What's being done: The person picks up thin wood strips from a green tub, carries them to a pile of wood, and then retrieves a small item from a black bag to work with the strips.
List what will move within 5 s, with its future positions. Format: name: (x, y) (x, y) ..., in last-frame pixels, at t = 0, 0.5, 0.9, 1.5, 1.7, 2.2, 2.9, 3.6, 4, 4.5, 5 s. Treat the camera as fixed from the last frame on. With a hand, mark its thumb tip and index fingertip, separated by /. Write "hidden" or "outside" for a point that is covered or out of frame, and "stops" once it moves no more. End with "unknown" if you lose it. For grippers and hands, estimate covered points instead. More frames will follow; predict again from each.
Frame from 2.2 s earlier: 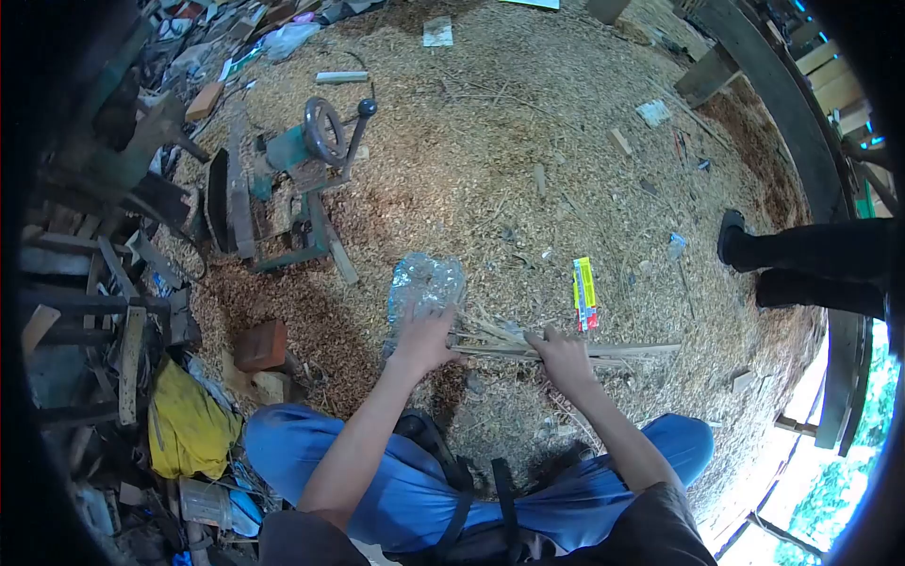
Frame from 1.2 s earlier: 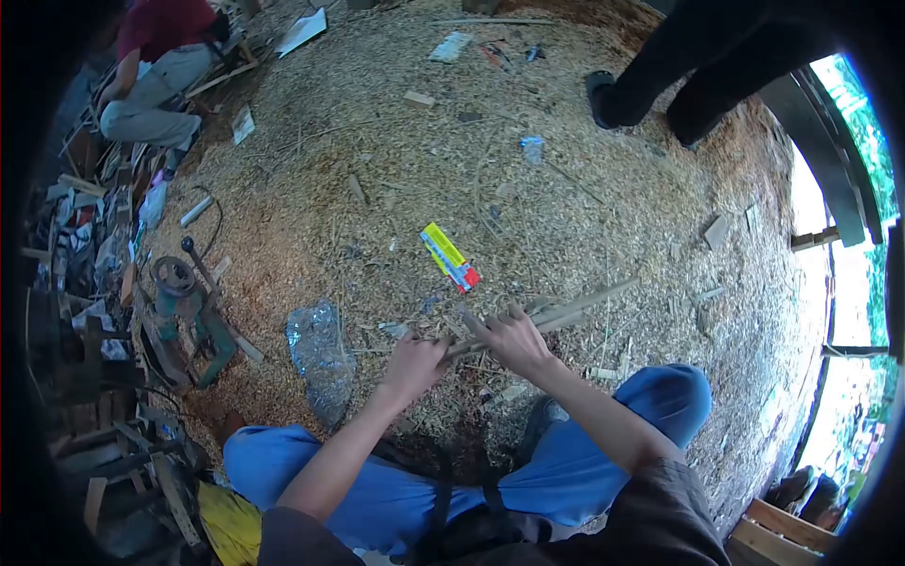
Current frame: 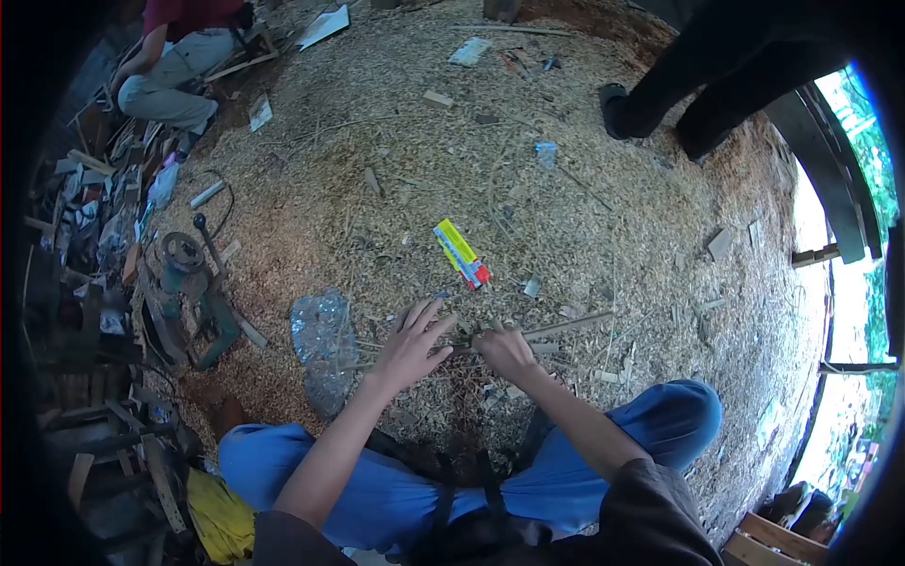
bundle of thin wood strips: (495, 340) (537, 302) (547, 319) (496, 297) (497, 296) (479, 305) (510, 289) (503, 287) (488, 295) (486, 321) (555, 277)
left hand: (448, 351)/(450, 316) (498, 340)/(505, 299) (502, 339)/(508, 305) (458, 337)/(455, 307) (448, 333)/(444, 303) (459, 330)/(458, 300) (478, 331)/(478, 300) (485, 333)/(483, 312) (471, 337)/(478, 297) (453, 344)/(458, 302) (473, 311)/(469, 282)
right hand: (486, 347)/(478, 340) (546, 319)/(552, 295) (560, 330)/(561, 304) (528, 301)/(520, 284) (524, 302)/(517, 281) (499, 311)/(493, 285) (536, 297)/(530, 277) (519, 287)/(513, 272) (499, 297)/(489, 276) (504, 320)/(489, 291) (572, 297)/(574, 275)

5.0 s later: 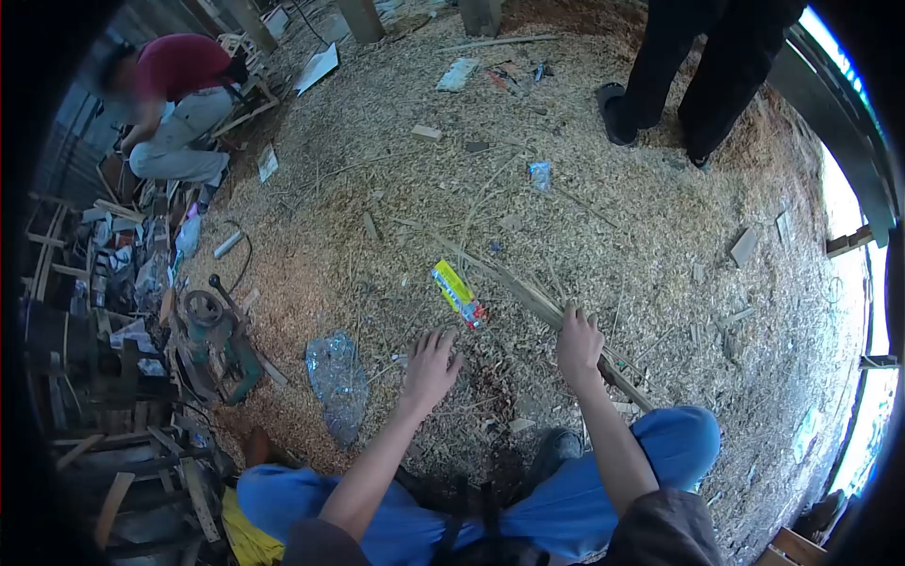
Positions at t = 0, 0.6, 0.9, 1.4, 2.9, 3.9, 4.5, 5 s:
bundle of thin wood strips: (549, 311) (528, 294) (498, 292) (508, 318) (444, 374) (457, 384) hidden hidden
left hand: (461, 354)/(456, 325) (469, 305)/(468, 295) (405, 352)/(409, 339) (362, 382)/(369, 361) (381, 385)/(393, 368) (404, 379)/(425, 351) unknown
right hand: (567, 331)/(570, 308) (547, 326)/(550, 294) (519, 313)/(517, 279) (521, 337)/(518, 316) (469, 365)/(438, 344) (471, 388)/(437, 360) unknown

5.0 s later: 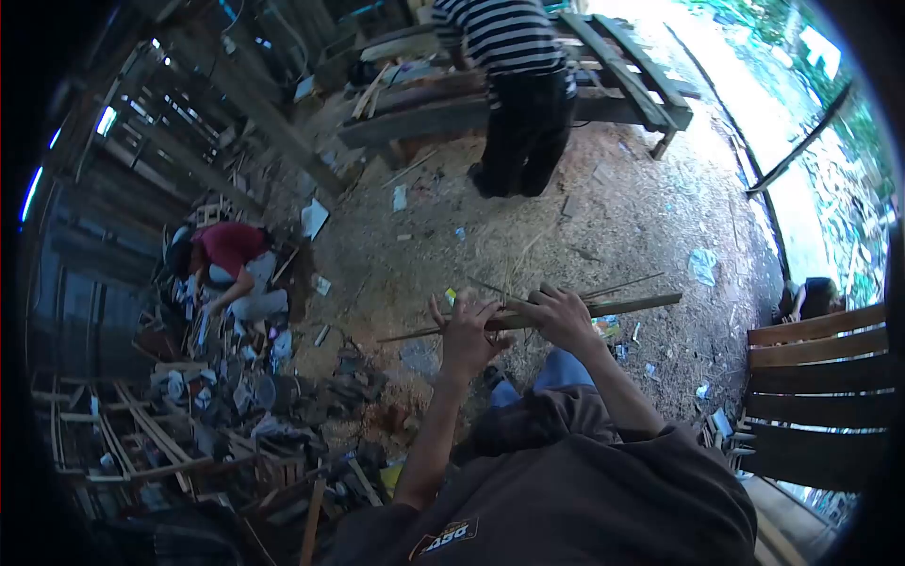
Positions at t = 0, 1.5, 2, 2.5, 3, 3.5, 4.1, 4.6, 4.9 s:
bundle of thin wood strips: (523, 318) (747, 172) (758, 126) (741, 74) (704, 21) (659, 0) outside outside outside
left hand: (512, 339)/(499, 303) (754, 150)/(752, 140) (764, 110)/(761, 103) (747, 61)/(743, 53) (706, 14)/(702, 9) outside outside outside outside
right hand: (534, 318)/(510, 302) (763, 154)/(758, 141) (769, 112)/(765, 104) (750, 62)/(744, 54) (710, 13)/(705, 8) outside outside outside outside

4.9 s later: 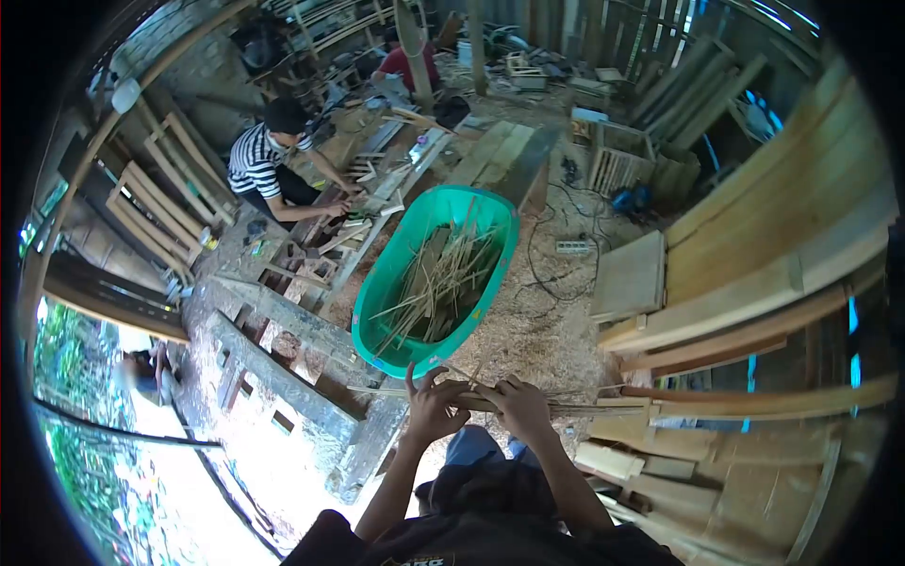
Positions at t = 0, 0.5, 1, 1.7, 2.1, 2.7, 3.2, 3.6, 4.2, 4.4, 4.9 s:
bundle of thin wood strips: (492, 403) (485, 322) (444, 266) (433, 273) (441, 250) (431, 282) stops
flat wooden slat: hidden hidden hidden hidden hidden hidden hidden hidden hidden (423, 282) (405, 253)
left hand: (465, 410)/(468, 387) (463, 333)/(457, 311) (431, 282)/(417, 264) (457, 281)/(439, 270) (475, 240)/(461, 233) (453, 318)/(441, 313) (434, 302)/(428, 300) (438, 348)/(422, 341) (427, 339)/(406, 330) (434, 298)/(409, 284) (420, 270)/(406, 253)
right hand: (495, 409)/(478, 389) (487, 318)/(464, 304) (447, 264)/(424, 261) (497, 234)/(486, 231) (499, 212)/(488, 206) (479, 236)/(467, 236) (454, 274)/(439, 268) (460, 310)/(444, 304) (431, 307)/(423, 307) (433, 276)/(424, 273) (458, 238)/(453, 228)

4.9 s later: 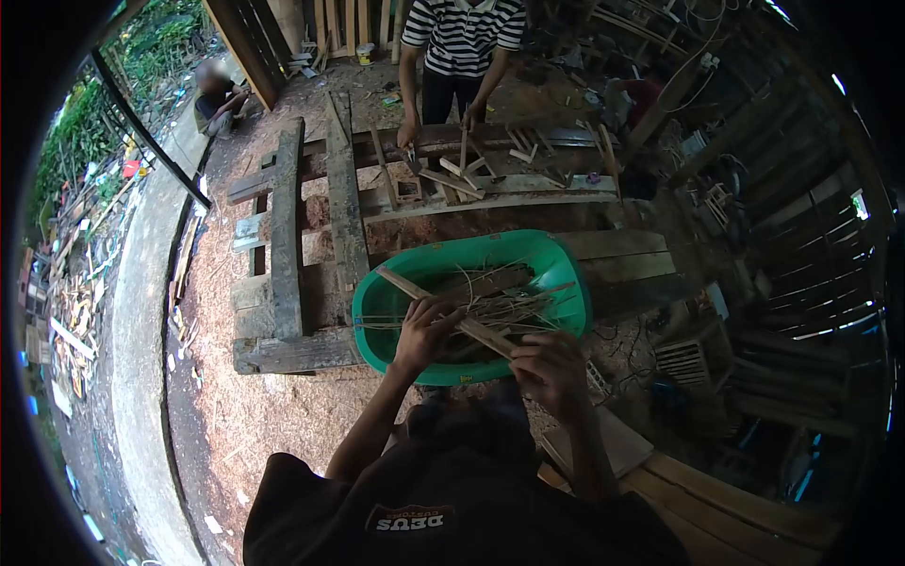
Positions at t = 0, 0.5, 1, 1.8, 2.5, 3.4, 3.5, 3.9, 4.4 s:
flat wooden slat: (460, 320) (404, 314) (448, 323) (461, 358) (517, 322) (473, 421) (472, 454) (451, 555) outside
left hand: (458, 334)/(464, 311) (443, 337)/(448, 320) (395, 332)/(397, 320) (455, 377)/(455, 359) (485, 355)/(482, 336) (473, 449)/(463, 446) (475, 478)/(467, 478) (464, 545)/(458, 548) outside
right hand: (510, 375)/(515, 367) (481, 345)/(475, 318) (482, 331)/(474, 315) (482, 348)/(481, 337) (515, 332)/(523, 322) (482, 368)/(469, 358) (471, 422)/(459, 417) outside outside

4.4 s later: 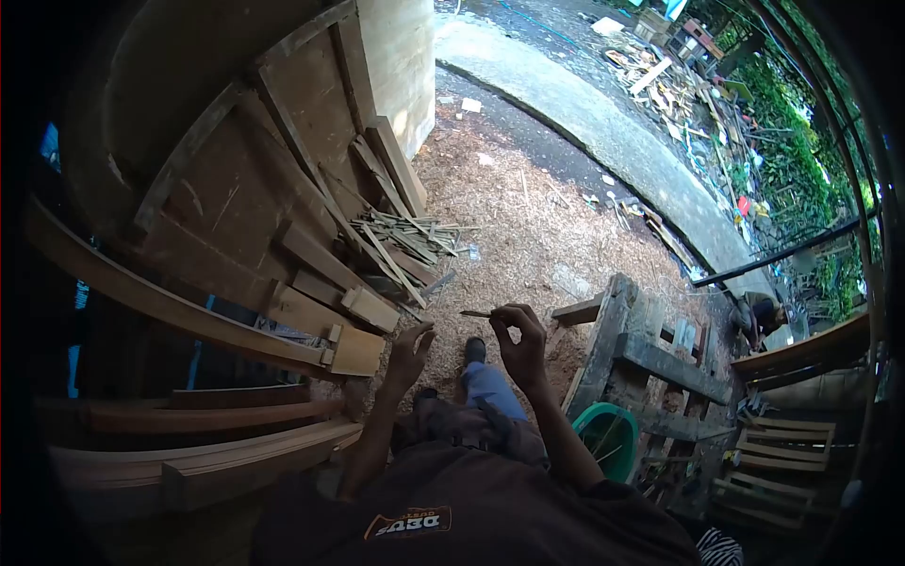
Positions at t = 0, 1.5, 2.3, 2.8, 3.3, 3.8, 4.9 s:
flat wooden slat: (488, 316) (415, 212) hidden hidden hidden hidden hidden
left hand: (432, 333)/(430, 324) (415, 227)/(411, 230) (507, 294)/(505, 291) (591, 423)/(593, 420) (599, 455)/(607, 454) (585, 430)/(595, 441) (588, 422)/(595, 432)
right hand: (491, 321)/(493, 313) (428, 223)/(423, 218) (549, 309)/(555, 297) (583, 477)/(592, 476) (579, 484)/(586, 487) (549, 457)/(557, 469) (561, 454)/(567, 467)

